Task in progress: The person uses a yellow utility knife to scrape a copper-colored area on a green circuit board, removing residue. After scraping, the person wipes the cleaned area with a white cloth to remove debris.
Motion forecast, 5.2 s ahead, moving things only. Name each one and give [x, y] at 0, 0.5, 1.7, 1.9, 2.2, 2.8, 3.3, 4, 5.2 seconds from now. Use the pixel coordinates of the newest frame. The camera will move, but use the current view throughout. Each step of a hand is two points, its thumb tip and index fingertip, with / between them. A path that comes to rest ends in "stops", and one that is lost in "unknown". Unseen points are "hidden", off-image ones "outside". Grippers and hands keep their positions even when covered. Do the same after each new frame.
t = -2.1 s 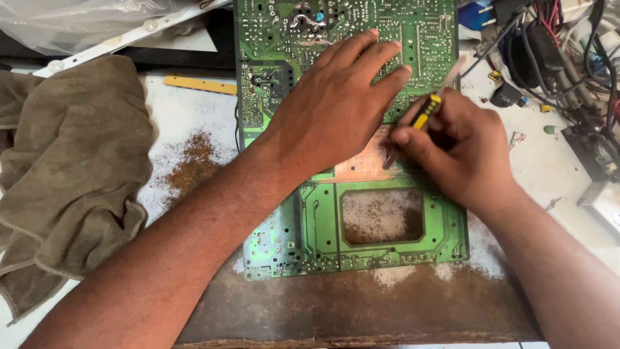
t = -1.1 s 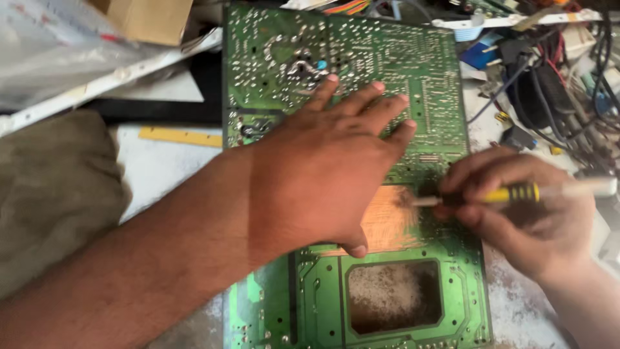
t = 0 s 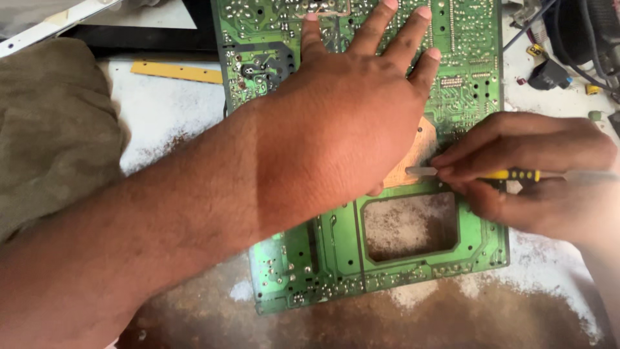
yellow and black handled metal scraper knife: [506, 174] [520, 171] [508, 181] [505, 180] [559, 114] [519, 116] [505, 123] [514, 114] [516, 116]
left hand: [366, 173]/[427, 47] [363, 193]/[434, 57] [363, 195]/[427, 59] [371, 194]/[438, 53] [364, 196]/[427, 60] [377, 213]/[429, 70] [375, 209]/[427, 71] [391, 203]/[440, 66] [396, 211]/[441, 71]
right hand: [459, 189]/[459, 181] [472, 183]/[468, 176] [463, 192]/[458, 179] [460, 195]/[456, 179] [531, 116]/[508, 110] [496, 119]/[492, 113] [477, 119]/[477, 125] [481, 113]/[477, 123] [481, 113]/[476, 121]

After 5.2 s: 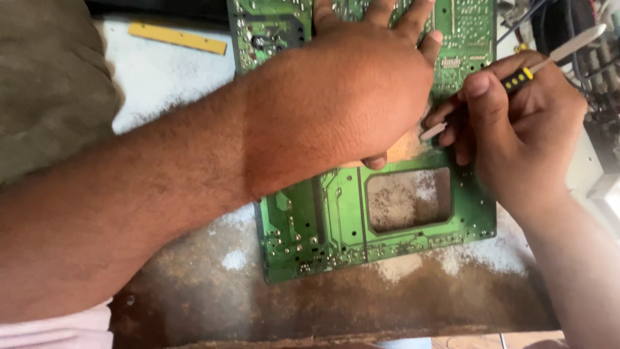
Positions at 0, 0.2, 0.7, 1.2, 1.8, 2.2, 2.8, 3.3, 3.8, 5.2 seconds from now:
yellow and black handled metal scraper knife: [510, 83] [512, 82] [567, 66] [546, 85] [541, 87] [543, 86] [541, 85] [540, 88] [540, 99] [514, 24]
left hand: [389, 177]/[442, 39] [377, 178]/[439, 32] [395, 130]/[436, 2] [348, 152]/[431, 8] [374, 55]/[396, 33] [375, 61]/[393, 37] [375, 64]/[397, 37] [357, 88]/[409, 23] [342, 112]/[390, 32] [566, 29]/[553, 25]
right hand: [478, 78]/[471, 89] [485, 72]/[478, 83] [575, 58]/[543, 76] [550, 74]/[519, 96] [540, 80]/[512, 101] [542, 78]/[514, 99] [541, 73]/[514, 95] [539, 77]/[512, 97] [570, 78]/[541, 95] [513, 87]/[501, 66]

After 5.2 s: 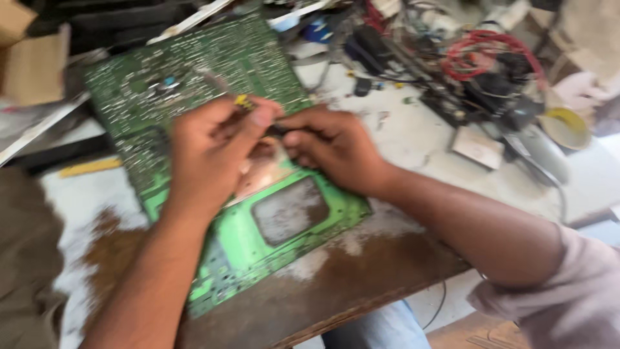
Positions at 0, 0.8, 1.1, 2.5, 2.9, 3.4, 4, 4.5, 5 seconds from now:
yellow and black handled metal scraper knife: [256, 113] [246, 121] [238, 119] [231, 118] [250, 127] [251, 124] [248, 123] [240, 120] [253, 126]
left hand: [264, 111]/[272, 106] [262, 137]/[247, 119] [258, 136]/[238, 116] [255, 123]/[236, 119] [270, 140]/[253, 128] [269, 136]/[251, 123] [265, 138]/[245, 125] [256, 135]/[238, 118] [267, 144]/[252, 123]
right hand: [289, 138]/[282, 129] [303, 122]/[301, 117] [302, 125]/[302, 119] [302, 125]/[301, 122] [301, 125]/[300, 122] [298, 123]/[297, 119] stops

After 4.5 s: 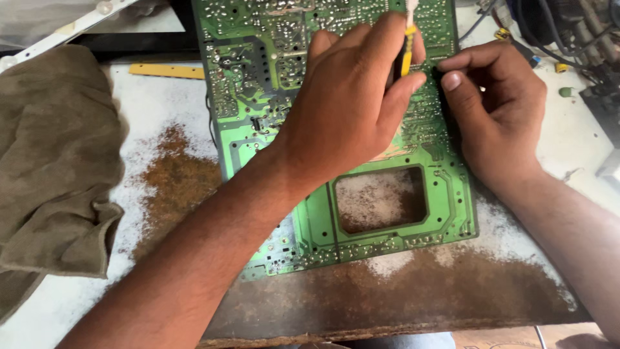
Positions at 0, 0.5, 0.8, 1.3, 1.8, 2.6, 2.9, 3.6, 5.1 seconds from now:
yellow and black handled metal scraper knife: [407, 56] [413, 68] [417, 75] [455, 83] [456, 64] [448, 73] [454, 79] [446, 89] [445, 87]
left hand: [416, 84]/[409, 53] [421, 100]/[416, 63] [432, 101]/[434, 57] [455, 119]/[485, 39] [388, 86]/[384, 30] [353, 75]/[377, 49] [357, 74]/[379, 47] stops
right hand: [452, 80]/[454, 68] [451, 77]/[453, 70] [452, 80]/[454, 71] [425, 108]/[440, 78] [430, 87]/[440, 69] [421, 99]/[430, 86] [423, 106]/[437, 94] [422, 112]/[434, 99] [421, 118]/[434, 100]

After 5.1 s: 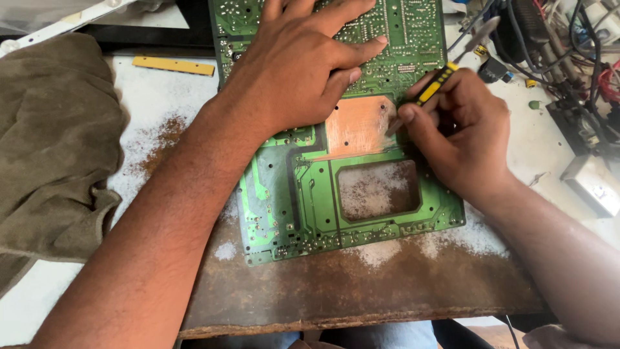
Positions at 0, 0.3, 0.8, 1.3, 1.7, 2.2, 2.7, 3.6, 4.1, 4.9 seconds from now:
yellow and black handled metal scraper knife: [433, 87] [438, 85] [457, 84] [462, 82] [458, 78] [455, 80] stops
right hand: [412, 114]/[424, 98] [414, 104]/[426, 90] [427, 100]/[437, 86] [440, 91]/[433, 86] [434, 87]/[433, 86] [429, 89]/[428, 91] [429, 90]/[428, 90] [427, 90]/[426, 90] [422, 92]/[426, 90] [427, 88]/[426, 86]

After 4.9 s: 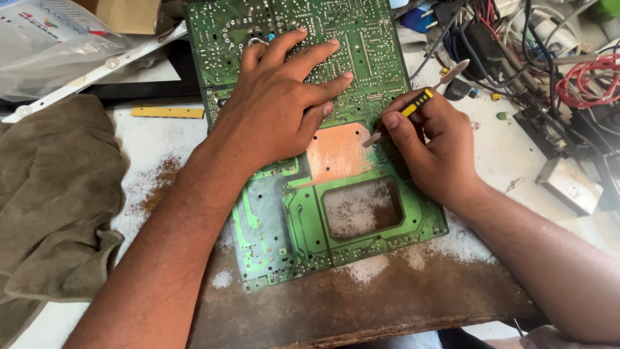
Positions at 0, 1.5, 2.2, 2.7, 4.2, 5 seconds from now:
right hand: [391, 117]/[391, 114] [386, 118]/[389, 115] [394, 118]/[396, 112] [389, 121]/[390, 120] [384, 124]/[384, 125] [391, 115]/[389, 117]

